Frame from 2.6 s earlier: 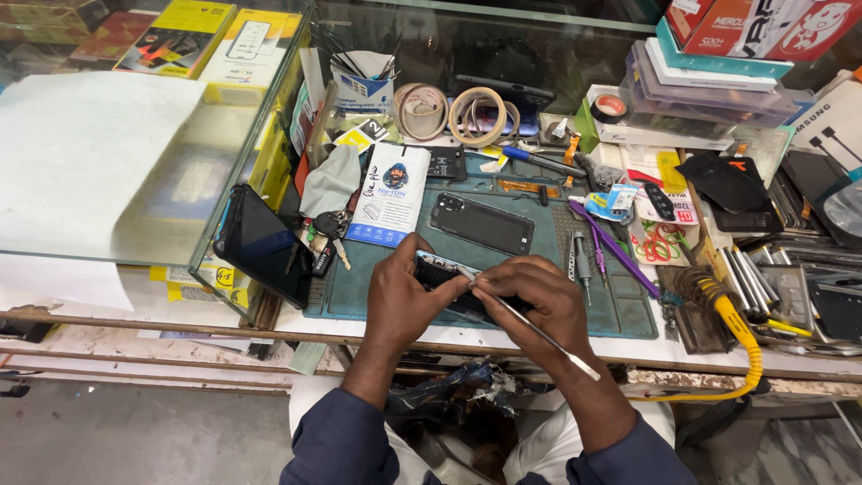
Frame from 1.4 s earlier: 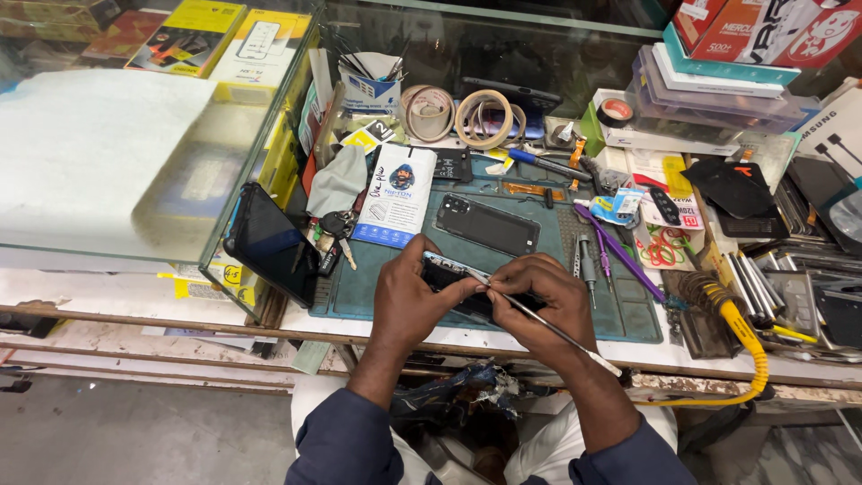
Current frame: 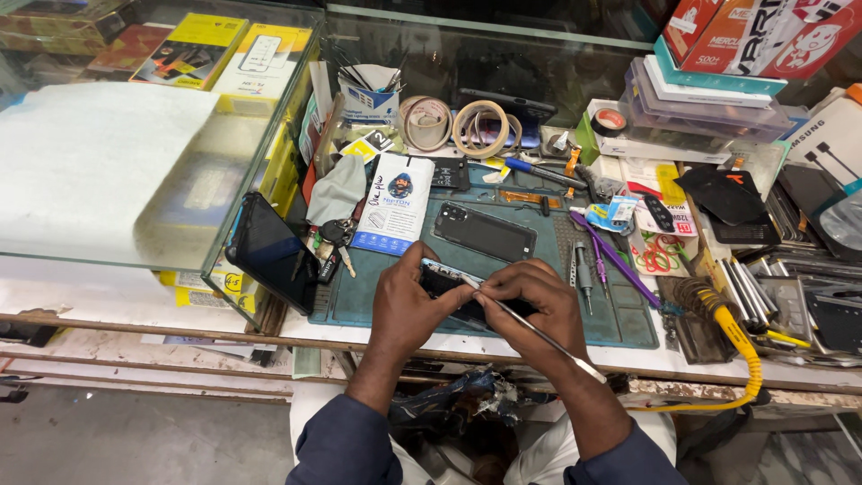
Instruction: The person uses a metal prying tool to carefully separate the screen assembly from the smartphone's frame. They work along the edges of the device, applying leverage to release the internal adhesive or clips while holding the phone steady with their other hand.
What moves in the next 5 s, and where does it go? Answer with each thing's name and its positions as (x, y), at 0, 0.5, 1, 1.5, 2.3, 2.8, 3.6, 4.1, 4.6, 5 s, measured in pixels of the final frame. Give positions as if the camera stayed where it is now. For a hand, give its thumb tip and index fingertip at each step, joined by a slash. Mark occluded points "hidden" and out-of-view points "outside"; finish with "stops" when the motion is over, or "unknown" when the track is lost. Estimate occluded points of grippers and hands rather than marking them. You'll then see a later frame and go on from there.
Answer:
thin metal prying tool: (533, 327) (531, 330) (533, 328) (518, 314) (555, 363) (498, 377) (597, 334) (542, 329) (532, 331) (540, 328)
right hand: (481, 302)/(488, 297) (479, 302)/(486, 296) (479, 300)/(485, 296) (476, 289)/(476, 268) (500, 316)/(507, 323) (464, 351)/(464, 335) (552, 315)/(553, 302) (487, 308)/(486, 294) stops

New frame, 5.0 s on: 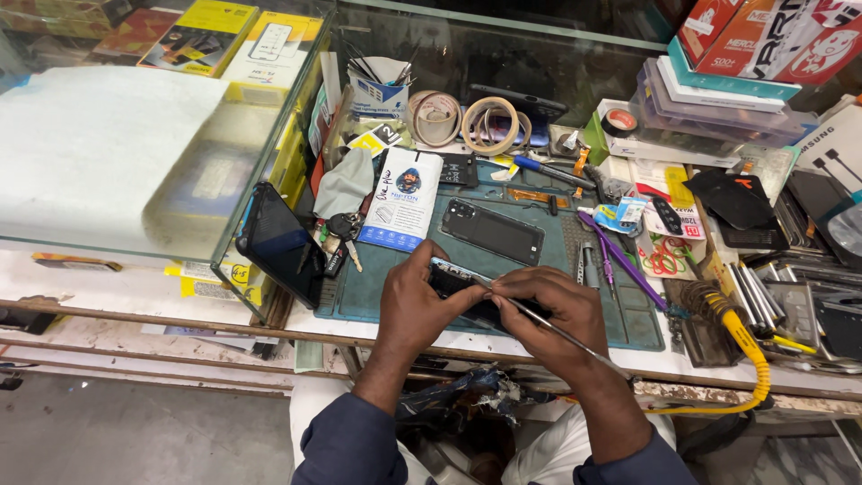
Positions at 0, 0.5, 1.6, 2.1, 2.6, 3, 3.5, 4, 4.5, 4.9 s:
thin metal prying tool: (554, 329) (552, 329) (553, 371) (541, 325) (547, 323) (533, 320) (523, 318) (530, 320) (525, 314) (521, 316)
right hand: (497, 304)/(500, 292) (496, 303)/(499, 292) (504, 346)/(502, 333) (487, 300)/(489, 288) (487, 293)/(495, 285) (478, 295)/(484, 285) stops

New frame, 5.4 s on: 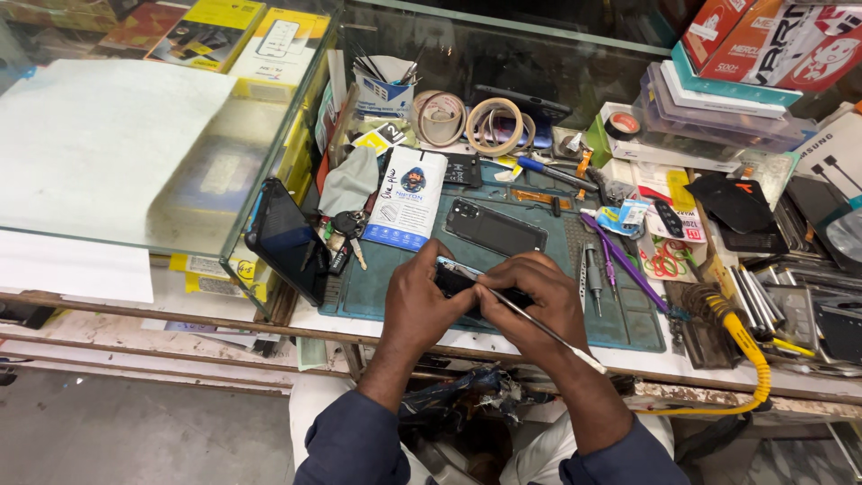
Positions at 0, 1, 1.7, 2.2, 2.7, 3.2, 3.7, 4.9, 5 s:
opened black smartphone with light blue frame: (486, 296) (486, 296) (499, 301) (507, 304) (502, 289) (504, 284) (503, 287) stops
thin metal prying tool: (532, 319) (528, 317) (618, 339) (603, 350) (613, 348) (620, 359) (633, 376) (607, 376) (608, 376)
left hand: (476, 289)/(449, 264) (477, 286)/(448, 266) (504, 292)/(462, 261) (522, 309)/(496, 264) (568, 330)/(508, 270) (567, 318)/(513, 266) (564, 321)/(513, 278) (560, 313)/(511, 276) (559, 314)/(513, 276)
right hand: (479, 294)/(486, 284) (476, 293)/(483, 283) (572, 300)/(564, 286) (548, 318)/(553, 300) (577, 310)/(569, 284) (582, 326)/(584, 311) (582, 337)/(586, 327) (569, 325)/(582, 324) (569, 324)/(582, 323)

